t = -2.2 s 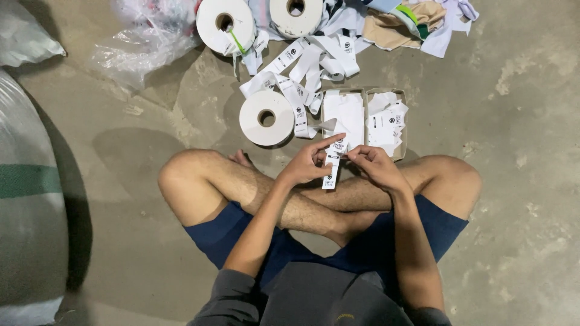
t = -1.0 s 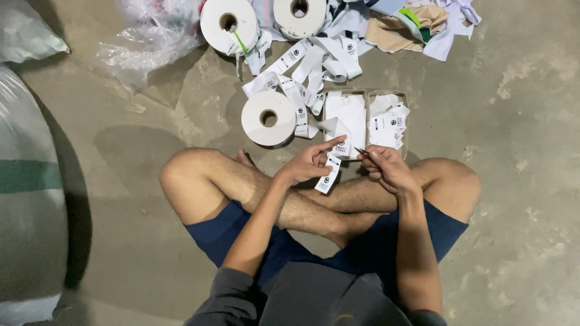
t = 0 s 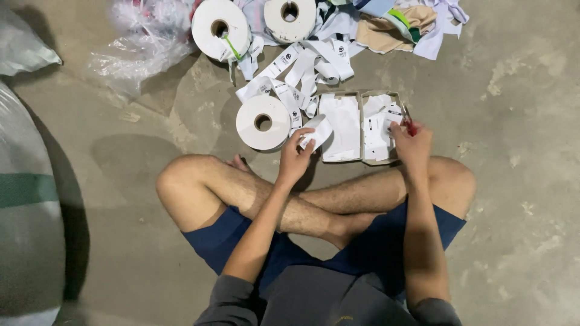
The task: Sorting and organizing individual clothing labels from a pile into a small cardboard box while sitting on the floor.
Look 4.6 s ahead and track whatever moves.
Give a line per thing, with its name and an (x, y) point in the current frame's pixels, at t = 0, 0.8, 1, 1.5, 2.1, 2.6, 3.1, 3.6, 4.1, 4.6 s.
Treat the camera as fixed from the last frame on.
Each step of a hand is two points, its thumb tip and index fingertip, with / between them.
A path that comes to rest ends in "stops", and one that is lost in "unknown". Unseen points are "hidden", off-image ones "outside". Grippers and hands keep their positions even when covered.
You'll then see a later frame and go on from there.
red thread snips: (409, 123) (392, 128) (384, 126) (355, 145) (347, 152) (356, 147) stops
long white printed label strip: (316, 132) (318, 137) (319, 141) (331, 152) (321, 142) (330, 147) stops
left hand: (312, 138)/(315, 130) (315, 139)/(314, 138) (324, 149)/(321, 145) (337, 172)/(337, 167) (319, 139)/(317, 136) (331, 155)/(328, 135) (329, 149)/(328, 144) stops
right hand: (391, 126)/(396, 131) (383, 128)/(390, 124) (371, 126)/(372, 134) (340, 151)/(345, 159) (332, 159)/(332, 160) (337, 152)/(341, 151) stops

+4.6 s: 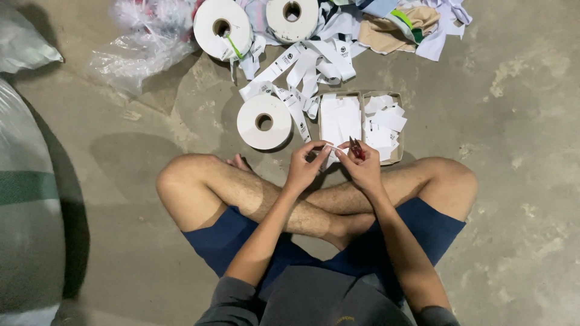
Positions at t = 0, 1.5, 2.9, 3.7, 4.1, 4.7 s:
red thread snips: (356, 149) (338, 145) stops
long white printed label strip: (330, 150) (314, 146) (314, 146) (317, 147) stops
left hand: (329, 148)/(330, 144) (309, 137)/(309, 133) (310, 136)/(309, 132) (316, 138)/(315, 134) stops

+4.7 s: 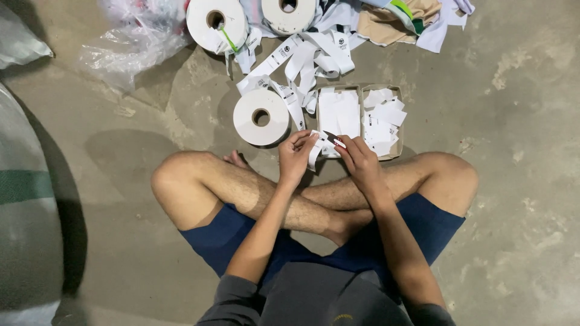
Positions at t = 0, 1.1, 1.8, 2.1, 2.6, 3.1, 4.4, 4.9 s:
red thread snips: (335, 139) (356, 139) (343, 140) (335, 142) (342, 140) (342, 140) (342, 139) (345, 137)
long white printed label strip: (316, 144) (331, 143) (310, 138) (311, 138) (320, 139) stops
left hand: (317, 135)/(314, 131) (335, 156)/(334, 139) (306, 131)/(307, 131) (308, 132)/(308, 133) (326, 140)/(320, 136) stops
right hand: (335, 148)/(338, 136) (342, 145)/(343, 146) (343, 145)/(343, 134) (335, 151)/(337, 136) (340, 149)/(343, 133) (342, 149)/(344, 133) (340, 148)/(344, 135) (346, 145)/(350, 133)

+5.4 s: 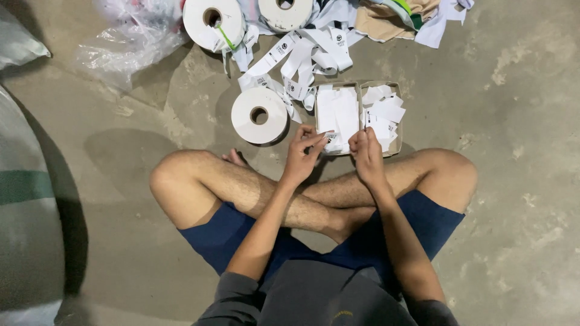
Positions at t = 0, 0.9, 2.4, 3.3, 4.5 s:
red thread snips: (364, 129) (373, 137) (344, 145) (343, 151) (340, 149)
long white printed label strip: (330, 140) (337, 150) (324, 150) (326, 154) (321, 154)
left hand: (325, 140)/(329, 133) (336, 152)/(333, 142) (325, 144)/(330, 125) (335, 158)/(334, 133) (333, 153)/(326, 125)
right hand: (363, 133)/(351, 142) (343, 137)/(365, 147) (348, 144)/(341, 155) (340, 145)/(336, 159) (339, 143)/(333, 155)

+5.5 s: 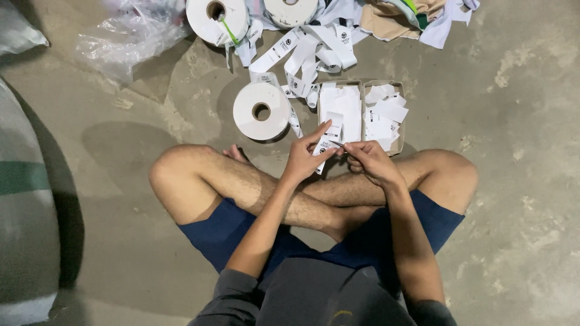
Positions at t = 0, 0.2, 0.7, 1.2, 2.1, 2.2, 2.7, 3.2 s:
red thread snips: (341, 146) (341, 144) (344, 146) (343, 146) (390, 113) (386, 104) (354, 89) (339, 125)
long white printed label strip: (323, 150) (323, 149) (323, 149) (323, 149) (329, 165) (328, 161) (301, 133) (304, 138)
cut white clothing label: hidden hidden hidden hidden (352, 138) (350, 131) (340, 91) (341, 99)
left hand: (334, 150)/(328, 120) (335, 149)/(328, 119) (334, 150)/(328, 120) (335, 151)/(329, 119) (333, 157)/(339, 147) (329, 153)/(332, 140) (313, 135)/(309, 129) (308, 159)/(305, 158)
right hand: (345, 145)/(337, 152) (345, 145)/(338, 151) (345, 145)/(336, 149) (344, 146)/(336, 149) (358, 118)/(382, 127) (355, 112)/(378, 118) (343, 95)/(350, 89) (336, 131)/(339, 118)

